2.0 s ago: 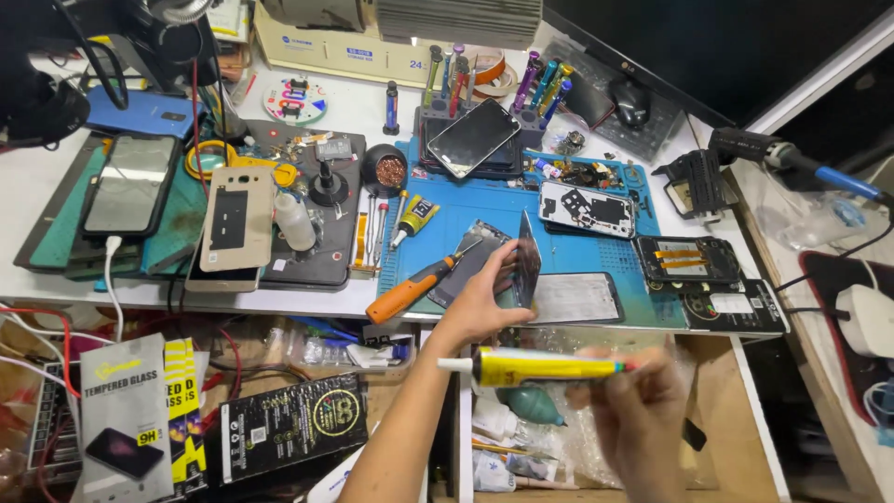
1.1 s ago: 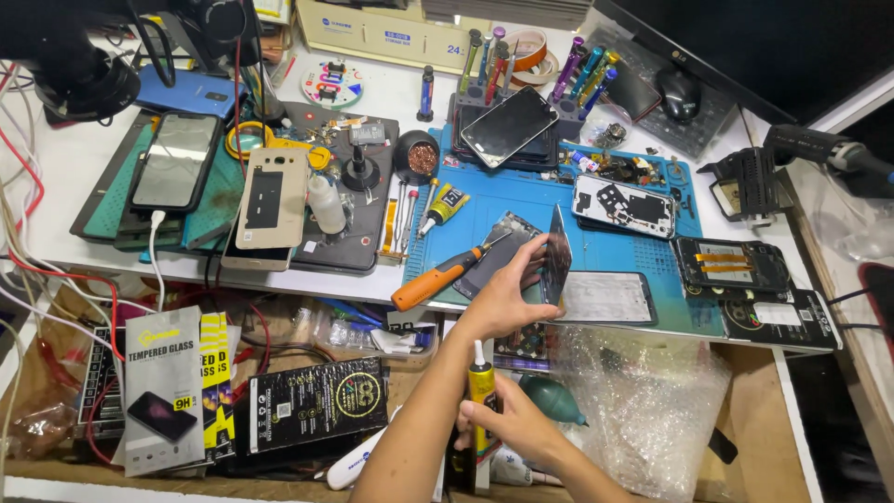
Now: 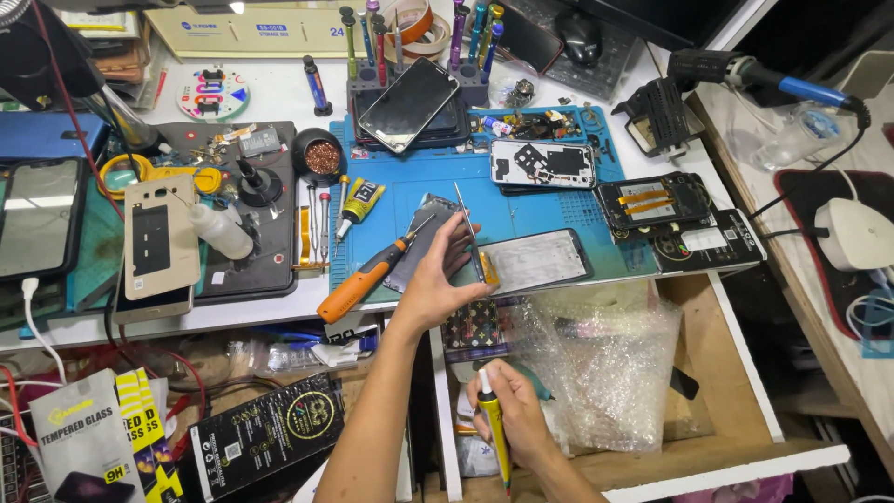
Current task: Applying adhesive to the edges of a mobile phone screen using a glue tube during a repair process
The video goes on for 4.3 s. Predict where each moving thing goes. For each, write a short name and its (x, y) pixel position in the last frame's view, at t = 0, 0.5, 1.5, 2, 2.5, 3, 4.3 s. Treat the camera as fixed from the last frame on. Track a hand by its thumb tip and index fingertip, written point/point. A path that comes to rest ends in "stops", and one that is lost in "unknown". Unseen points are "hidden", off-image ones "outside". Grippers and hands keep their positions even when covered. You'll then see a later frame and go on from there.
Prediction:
large yellow T-7000 glue tube: (496, 436) (490, 438) (476, 447) (474, 452) (474, 426) (479, 435) (590, 297)
small white glue cap: (485, 380) hidden hidden hidden (453, 389) (466, 380) (562, 261)
right hand: (489, 363)/(480, 386) (476, 368)/(458, 380) (444, 393)/(436, 408) (438, 394)/(429, 413) (437, 409)/(447, 393) (444, 407)/(448, 384) (560, 291)/(553, 254)

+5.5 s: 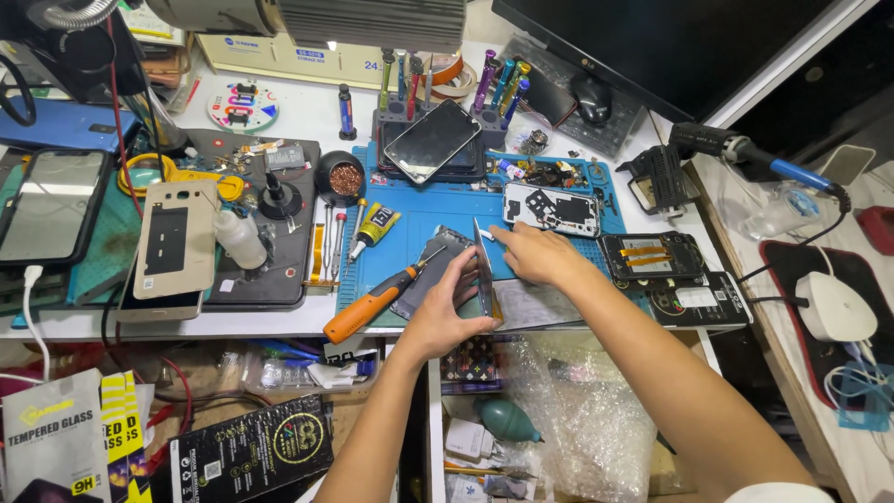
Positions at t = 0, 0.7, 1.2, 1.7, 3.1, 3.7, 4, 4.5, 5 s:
large yellow T-7000 glue tube: hidden (527, 253) (593, 448) (623, 477) (579, 317) (545, 310) (542, 303) (539, 296) (539, 294)
phone screen panel with orange flex cable: (483, 268) (483, 269) (484, 272) (484, 269) (487, 277) (486, 288) stops
left hand: (499, 326)/(476, 247) (500, 326)/(476, 244) (497, 325)/(479, 249) (502, 324)/(481, 249) (514, 302)/(491, 245) (510, 303)/(490, 254) stops
right hand: (509, 254)/(492, 230) (518, 256)/(502, 208) (656, 371)/(573, 405) outside (551, 302)/(564, 290) (517, 294)/(530, 283) (516, 287)/(528, 279) stops

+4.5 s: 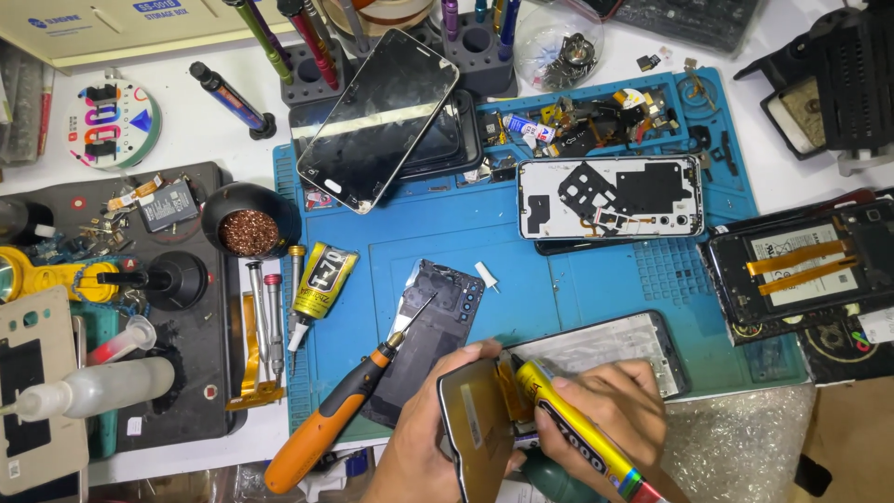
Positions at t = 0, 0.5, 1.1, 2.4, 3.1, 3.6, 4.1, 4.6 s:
large yellow T-7000 glue tube: (580, 435) (579, 434) (579, 430) (590, 430) (591, 429) (588, 431) (594, 429) (598, 427)
right hand: (540, 402)/(555, 383) (538, 399)/(553, 381) (542, 399)/(555, 381) (553, 395)/(568, 378) (555, 396)/(570, 379) (553, 398)/(567, 378) (560, 394)/(573, 378) (562, 393)/(578, 376)

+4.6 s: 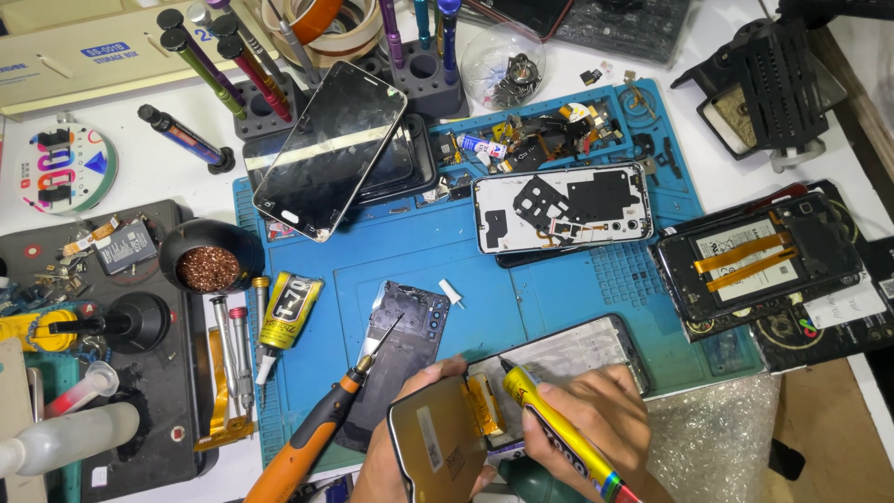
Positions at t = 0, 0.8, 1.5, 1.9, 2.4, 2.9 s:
large yellow T-7000 glue tube: (563, 436) (569, 433) (574, 433) (578, 432) stops
right hand: (527, 404)/(541, 386) (535, 399)/(547, 387) (539, 398)/(552, 385) (539, 397)/(556, 383) (543, 393)/(558, 384) (546, 393)/(561, 383)

